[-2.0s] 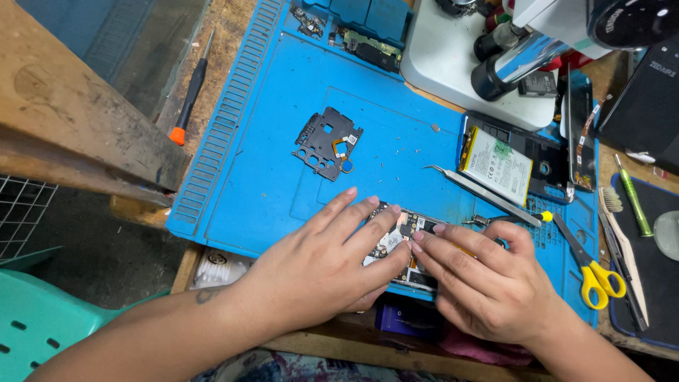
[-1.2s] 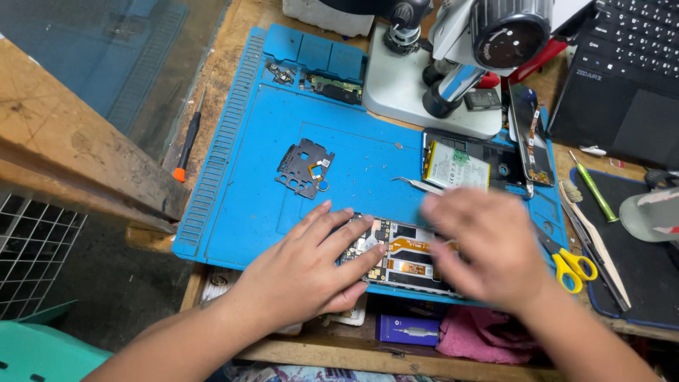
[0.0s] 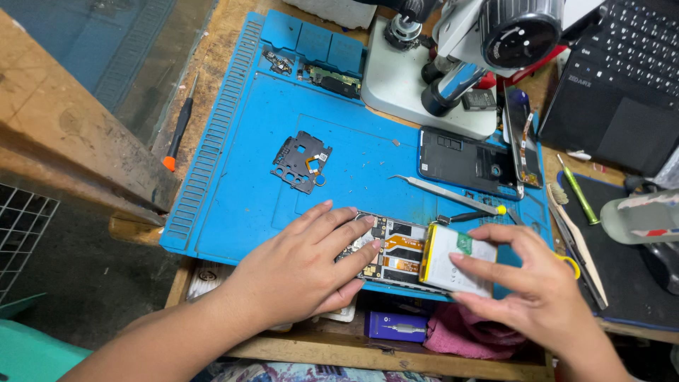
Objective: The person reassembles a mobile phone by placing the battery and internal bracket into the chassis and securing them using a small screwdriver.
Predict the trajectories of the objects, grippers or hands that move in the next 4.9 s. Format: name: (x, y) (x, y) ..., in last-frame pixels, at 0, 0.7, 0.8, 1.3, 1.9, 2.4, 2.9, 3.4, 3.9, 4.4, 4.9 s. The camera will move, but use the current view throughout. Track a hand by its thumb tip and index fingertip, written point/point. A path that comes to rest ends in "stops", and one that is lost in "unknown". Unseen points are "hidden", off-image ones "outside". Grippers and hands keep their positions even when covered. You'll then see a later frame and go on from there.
white phone battery with yellow edge: (459, 261) (444, 258) (443, 257) (430, 253) (423, 249) (424, 248) (410, 259) (405, 262) (426, 254) (429, 260) (429, 262)
left hand: (357, 286)/(373, 242) (356, 288)/(372, 242) (356, 287)/(373, 241) (357, 284)/(373, 240) (358, 280)/(374, 236) (360, 294)/(398, 250) (362, 294)/(395, 252) (360, 294)/(394, 251) (360, 296)/(396, 245) (362, 296)/(379, 235) (366, 297)/(384, 233)
right hand: (459, 298)/(458, 258) (449, 300)/(439, 261) (448, 298)/(436, 259) (435, 290)/(422, 254) (424, 287)/(412, 250) (433, 286)/(428, 259) (420, 264)/(393, 226) (406, 257)/(393, 230) (445, 290)/(445, 233) (443, 308)/(444, 251) (445, 304)/(441, 254)

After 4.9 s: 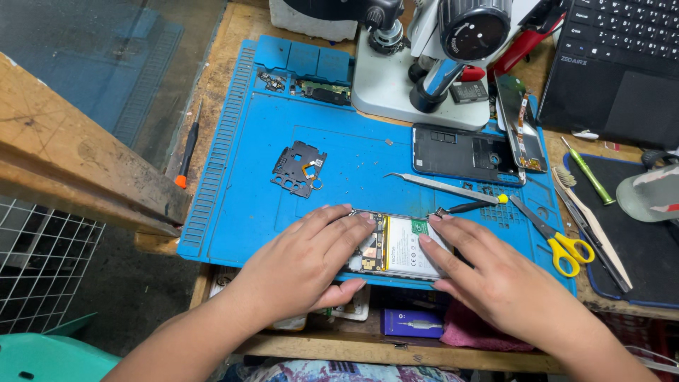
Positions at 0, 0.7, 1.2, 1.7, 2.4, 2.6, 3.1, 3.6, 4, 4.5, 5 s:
opened phone chassis: (398, 246) (402, 234) (408, 241) (416, 258) (405, 254) stops
white phone battery with yellow edge: (416, 247) (413, 231) hidden hidden hidden hidden hidden hidden hidden hidden hidden
left hand: (358, 286)/(367, 223) (370, 259)/(369, 227) (378, 245)/(379, 233) (395, 269)/(384, 253) stops
right hand: (438, 288)/(427, 239) (451, 261)/(423, 231) (443, 250)/(425, 231) (443, 273)/(440, 248) (420, 253)/(413, 250) (423, 256)/(415, 251) stops

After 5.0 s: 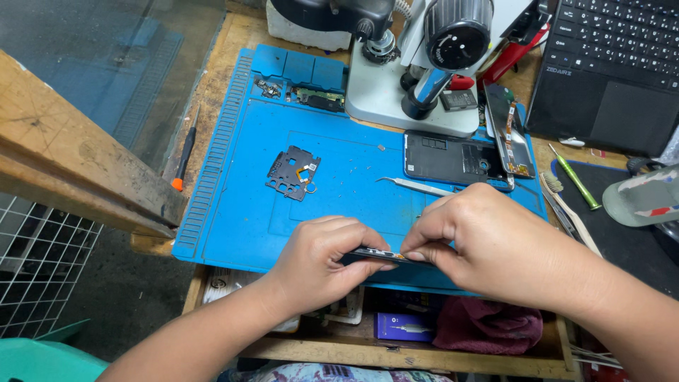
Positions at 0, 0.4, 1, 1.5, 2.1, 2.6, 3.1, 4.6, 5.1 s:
opened phone chassis: (397, 258) (399, 258) (398, 261) (397, 258) (397, 258) (398, 259) (398, 259) (403, 265) (416, 267)
right hand: (419, 261)/(407, 254) (426, 260)/(408, 255) (428, 263)/(408, 259) (428, 261)/(408, 257) (430, 259)/(408, 257) (429, 259)/(410, 257) (431, 258)/(409, 258) (419, 269)/(414, 263) (466, 264)/(459, 240)

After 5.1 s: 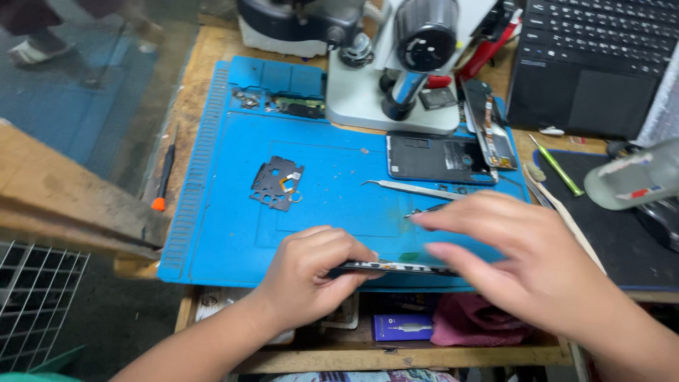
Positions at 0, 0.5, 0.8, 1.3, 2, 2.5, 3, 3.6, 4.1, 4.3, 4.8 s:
opened phone chassis: (403, 268) (416, 271) (408, 270) (402, 266) (402, 269) (406, 273) (408, 269) (387, 265) (374, 258) (377, 260) (365, 258)
white charging cable: hidden hidden hidden outside (634, 360) outside outside (595, 229) (568, 196) (580, 205) (613, 213)
yellow-handled scissors: (546, 230) (546, 230) (546, 230) (546, 230) (546, 230) (546, 230) (546, 230) (546, 230) (546, 230) (546, 230) (565, 243)
left hand: (367, 277)/(368, 264) (373, 275)/(372, 265) (366, 276)/(368, 262) (356, 272)/(360, 260) (360, 276)/(363, 262) (365, 279)/(365, 266) (370, 275)/(368, 263) (342, 261)/(346, 252) (336, 255)/(337, 248) (336, 255)/(338, 248) (325, 250)/(324, 243)

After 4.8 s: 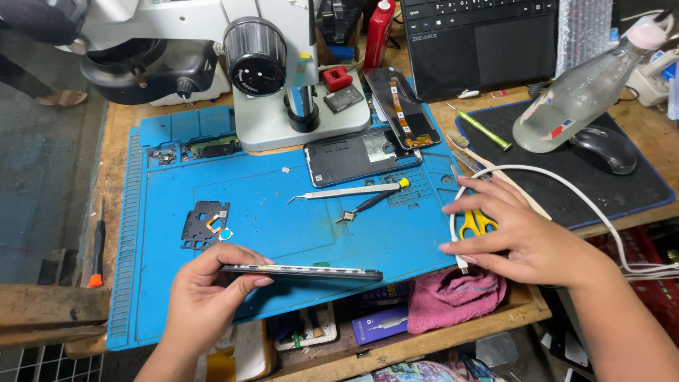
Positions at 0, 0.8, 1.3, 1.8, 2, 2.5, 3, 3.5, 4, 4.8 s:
white charging cable: (520, 168) (542, 172) (518, 267) (515, 267) (514, 264) (513, 258) (522, 254) (510, 254) (508, 254) (512, 260)
left hand: (259, 275)/(257, 269) (250, 276)/(239, 267) (253, 277)/(243, 266) (255, 277)/(244, 266) (256, 277)/(245, 266) (259, 274)/(250, 267) (265, 279)/(259, 273) (265, 279)/(258, 271) (267, 280)/(261, 272) (279, 277)/(270, 269)
right hand: (474, 258)/(448, 253) (485, 243)/(472, 234) (422, 297)/(414, 274) (418, 303)/(406, 279) (423, 303)/(407, 277) (418, 290)/(400, 263) (418, 291)/(411, 272) (410, 295)/(406, 276) (406, 294)/(402, 278) (417, 270)/(398, 257)

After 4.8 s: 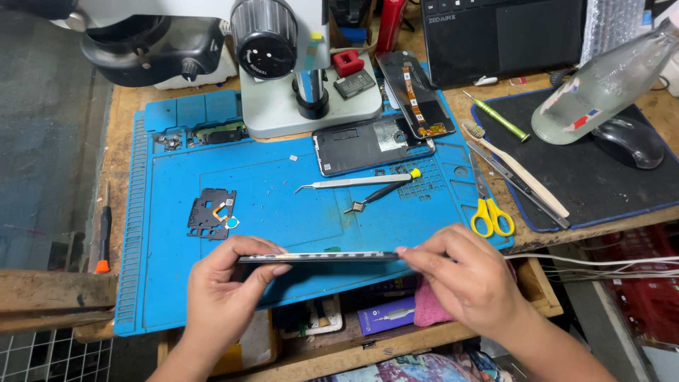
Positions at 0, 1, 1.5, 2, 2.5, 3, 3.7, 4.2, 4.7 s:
opened phone chassis: (318, 257) (329, 258) (328, 258) (327, 258) (325, 258) (326, 258) (334, 248) (341, 245) (350, 228)
white charging cable: (525, 256) (563, 254) (560, 255) (560, 254) (558, 253) (557, 255) (556, 284) (572, 312) (591, 324)
left hand: (282, 268)/(273, 259) (297, 270)/(285, 266) (296, 268)/(284, 262) (295, 268)/(282, 263) (293, 268)/(280, 263) (296, 268)/(283, 262) (304, 264)/(293, 257) (311, 254)/(294, 248) (321, 238)/(304, 224)
right hand: (424, 264)/(406, 250) (417, 248)/(411, 240) (417, 252)/(429, 242) (413, 253)/(427, 244) (406, 254)/(393, 218) (404, 253)/(387, 229) (409, 252)/(388, 222) (406, 253)/(393, 214) (414, 239)/(401, 193)

